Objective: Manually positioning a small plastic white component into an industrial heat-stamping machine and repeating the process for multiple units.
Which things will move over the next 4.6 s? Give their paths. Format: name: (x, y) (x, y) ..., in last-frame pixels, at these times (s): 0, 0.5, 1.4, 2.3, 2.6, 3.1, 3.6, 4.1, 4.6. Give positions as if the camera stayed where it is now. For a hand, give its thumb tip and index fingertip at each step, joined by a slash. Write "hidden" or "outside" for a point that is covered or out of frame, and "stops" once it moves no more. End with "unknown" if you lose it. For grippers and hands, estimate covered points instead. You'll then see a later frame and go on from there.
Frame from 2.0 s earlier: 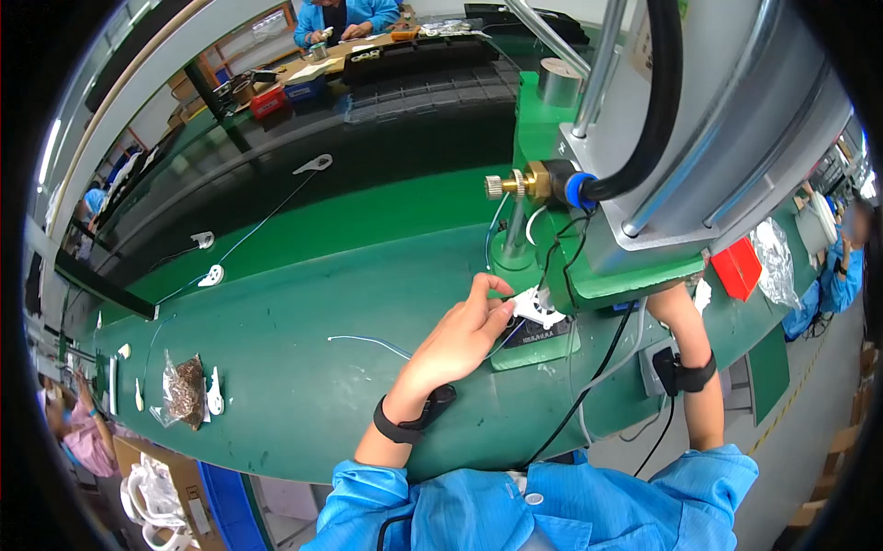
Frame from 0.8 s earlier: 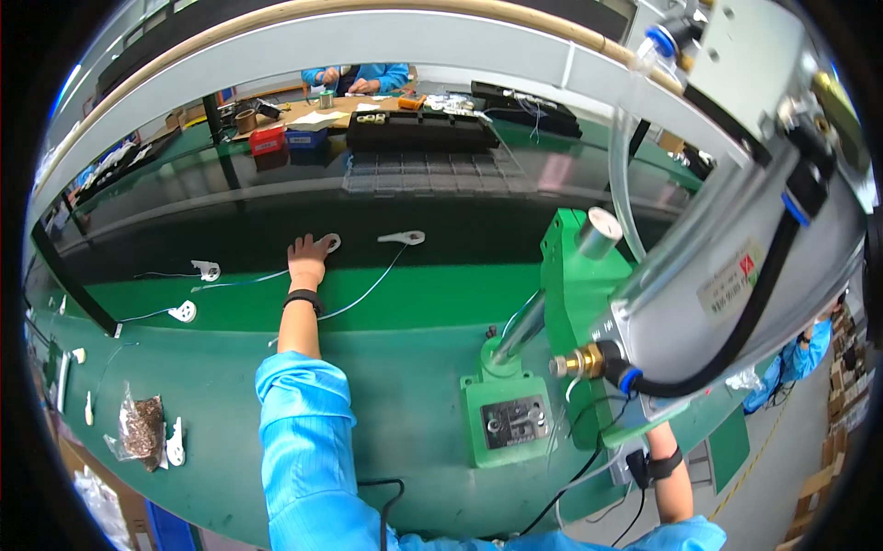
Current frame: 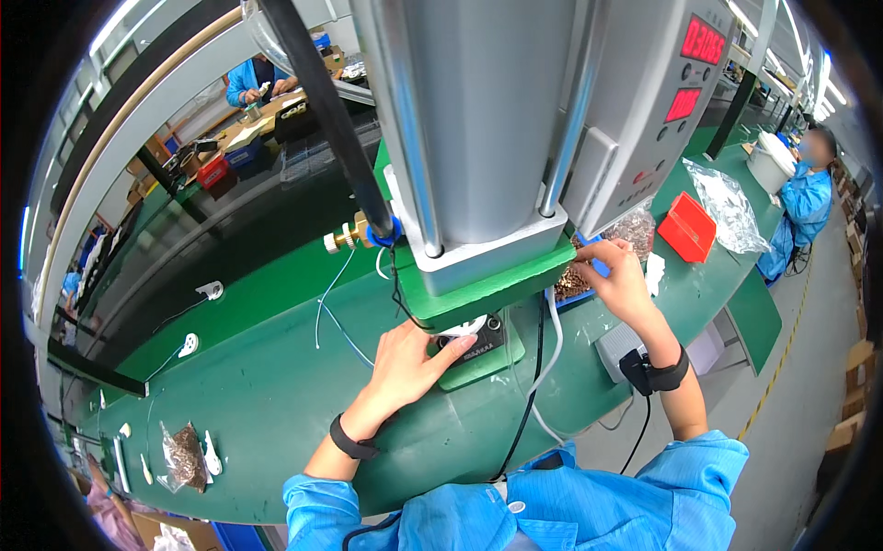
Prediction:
white plastic component with blue wire: (464, 328) (472, 324) (470, 331) (474, 331) (473, 330) (464, 325) (427, 296) (385, 187) hidden
white plastic component with blue wire: (211, 291) (211, 291) (211, 291) (211, 291) (211, 291) (211, 291) (211, 291) (317, 218) (335, 284)
left hand: (469, 339)/(457, 316) (475, 339)/(464, 293) (479, 344)/(465, 312) (459, 341)/(447, 299) (435, 331)/(428, 350) (433, 330)/(436, 321) (392, 293)/(414, 290) (357, 220)/(353, 206) (355, 296)/(339, 268)
right hand: (583, 271)/(580, 259) (514, 300)/(507, 281) (474, 320)/(468, 307) (605, 315)/(619, 281) (610, 308)/(620, 274) (614, 291)/(617, 275) (570, 279)/(565, 272) (611, 273)/(614, 268) (606, 286)/(607, 278)

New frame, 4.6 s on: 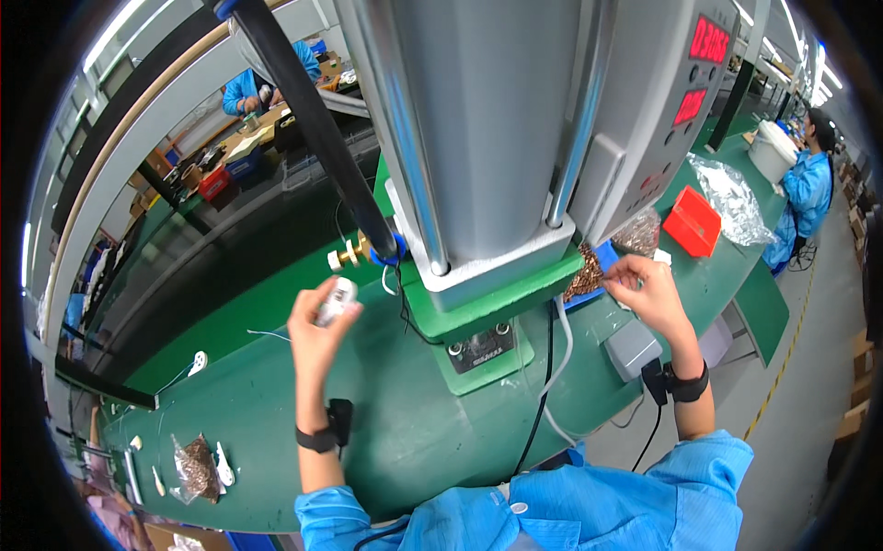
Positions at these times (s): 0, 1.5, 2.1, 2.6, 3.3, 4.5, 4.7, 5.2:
white plastic component with blue wire: (335, 299) hidden (473, 335) (473, 336) (483, 336) (482, 337) (474, 338) (465, 336)
left hand: (356, 309)/(339, 281) (440, 343)/(437, 326) (441, 319)/(450, 321) (480, 358)/(463, 312) (477, 346)/(459, 307) (484, 345)/(464, 325) (481, 345)/(462, 329) (485, 343)/(470, 321)
right hand: (609, 286)/(610, 278) (501, 302)/(500, 280) (510, 314)/(511, 300) (503, 313)/(516, 303) (487, 323)/(481, 303) stops

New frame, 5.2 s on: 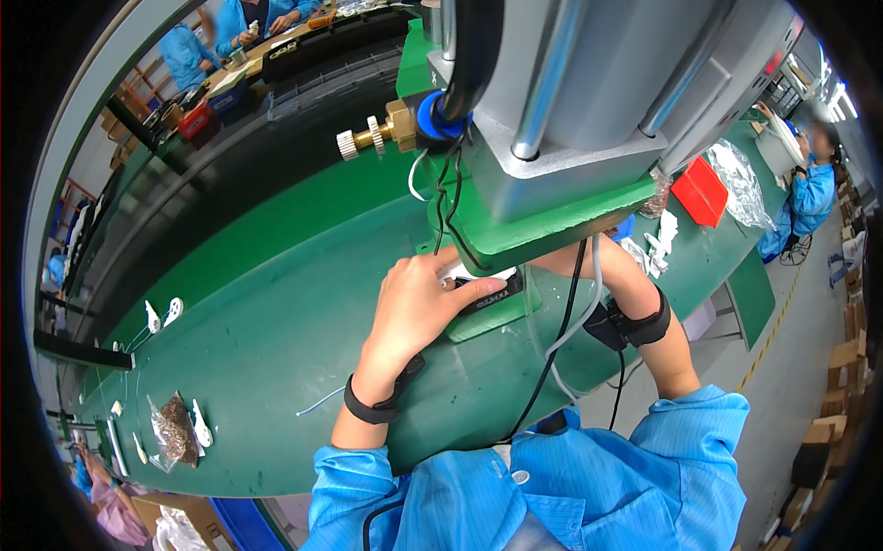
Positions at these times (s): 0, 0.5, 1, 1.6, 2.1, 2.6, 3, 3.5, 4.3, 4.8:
white plastic component with blue wire: (476, 274) (472, 271) (449, 274) (484, 279) (369, 134) (403, 121) hidden hidden hidden hidden
white plastic component with blue wire: (174, 311) (174, 311) (174, 311) (174, 311) (174, 311) (238, 265) (258, 228) (490, 273) (495, 271) (498, 275)
left hand: (499, 283)/(480, 258) (494, 285)/(469, 258) (456, 283)/(446, 244) (447, 262)/(448, 249) (345, 166)/(329, 152) (244, 272)/(232, 262) (263, 223)/(250, 225) (461, 257)/(449, 247) (499, 300)/(483, 243) (504, 299)/(481, 248)
right hand: (502, 259)/(492, 244) (542, 246)/(536, 222) (631, 261)/(664, 228) (604, 256)/(597, 233) (579, 211)/(573, 195) (601, 217)/(598, 210) (611, 233)/(606, 221) (598, 247)/(590, 237) (548, 250)/(543, 235) (495, 267)/(480, 242)

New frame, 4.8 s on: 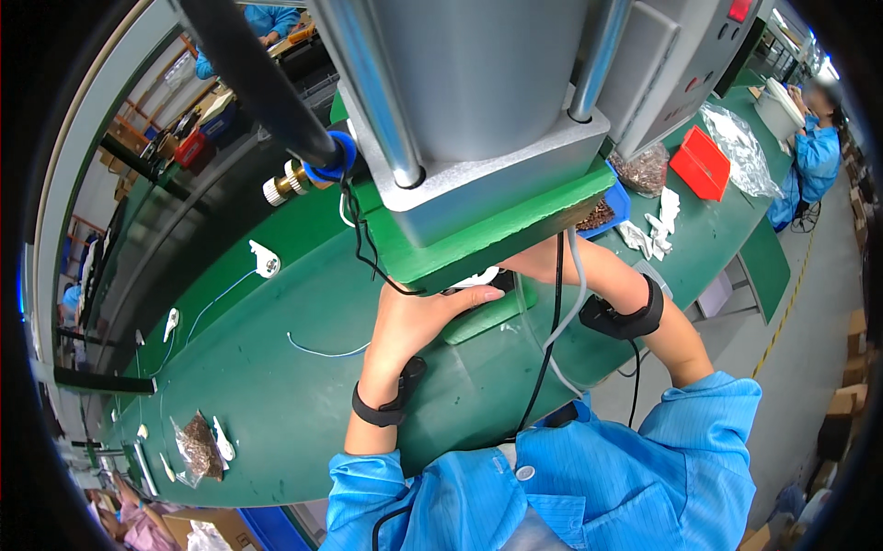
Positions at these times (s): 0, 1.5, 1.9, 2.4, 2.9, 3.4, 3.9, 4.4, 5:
white plastic component with blue wire: (476, 278) (391, 260) hidden hidden hidden hidden hidden hidden hidden
white plastic component with blue wire: (263, 260) (263, 260) (335, 219) (233, 248) (486, 279) (487, 276) (488, 275) (479, 279) (470, 280)
left hand: (493, 298)/(468, 249) (366, 258)/(371, 245) (332, 203)/(327, 195) (240, 249)/(217, 237) (491, 299)/(454, 251) (484, 296)/(452, 249) (491, 298)/(464, 250) (490, 300)/(461, 252) (460, 295)/(444, 261)
right hand: (483, 266)/(467, 242) (570, 203)/(574, 197) (574, 211)/(573, 207) (582, 191)/(579, 185) (586, 214)/(579, 201) (560, 226)/(550, 212) (489, 257)/(471, 235) (492, 258)/(466, 235) (607, 232)/(610, 189)

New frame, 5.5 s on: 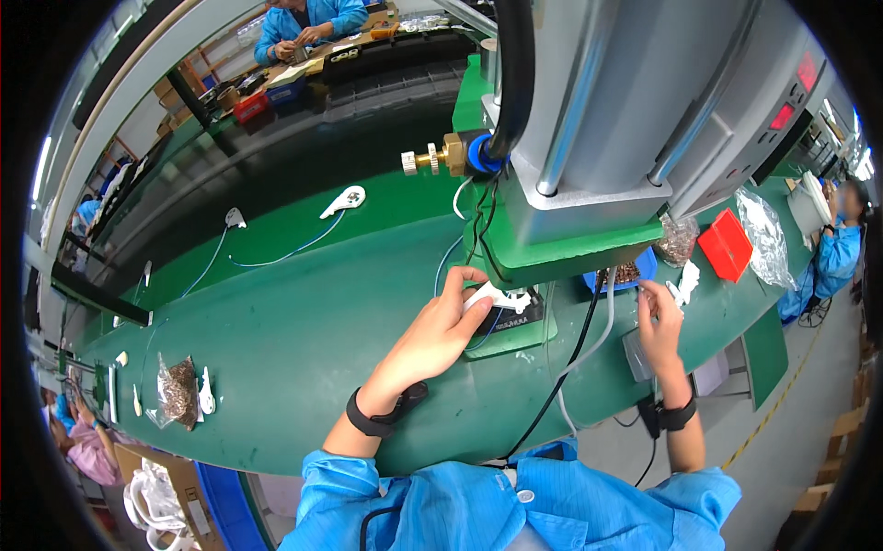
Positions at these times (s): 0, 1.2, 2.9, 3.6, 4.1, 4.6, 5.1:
white plastic component with blue wire: (345, 201) hidden (523, 295) (517, 292) (505, 304) (488, 293) hidden
left hand: (487, 301)/(480, 281) (402, 201)/(394, 182) (524, 313)/(508, 266) (503, 306)/(490, 279) (473, 295)/(470, 286) (463, 271)/(465, 264) (443, 157)/(440, 172)
right hand: (639, 298)/(642, 283) (656, 318)/(656, 310) (523, 284)/(522, 273) (569, 302)/(567, 269) (655, 314)/(663, 296) (605, 257)/(596, 224) (603, 258)/(590, 235)

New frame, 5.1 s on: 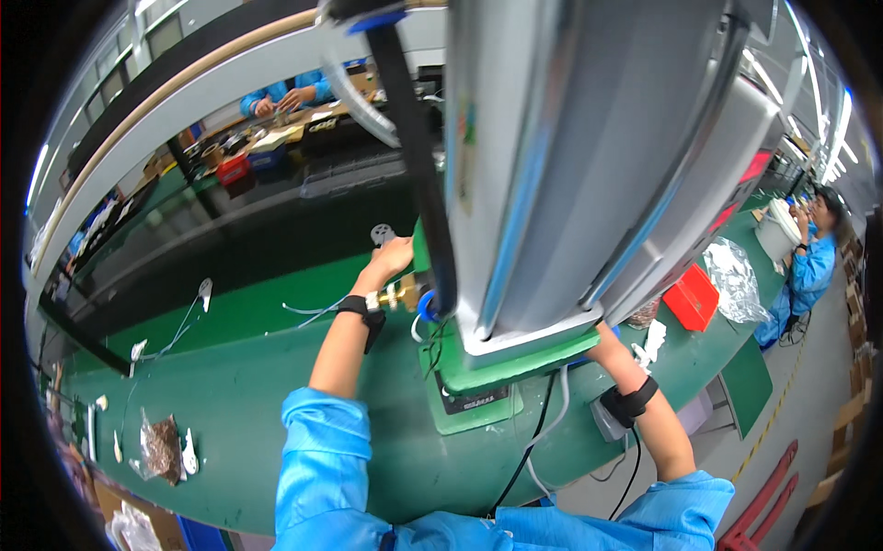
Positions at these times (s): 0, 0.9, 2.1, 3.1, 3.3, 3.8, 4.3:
white plastic component with blue wire: (382, 236) (391, 354) (469, 380) (446, 385) (444, 383) (474, 393) (461, 382)
left hand: (414, 240)/(412, 254) (363, 373)/(377, 342) (469, 385)/(458, 363) (479, 390)/(465, 360) (477, 389)/(466, 356) (452, 386)/(449, 359) (458, 380)/(450, 366)
right hand: (569, 329)/(555, 308) (580, 340)/(581, 332) (517, 362)/(513, 346) (487, 368)/(483, 355) (489, 373)/(488, 360) (623, 368)/(646, 345) (572, 330)/(573, 315)

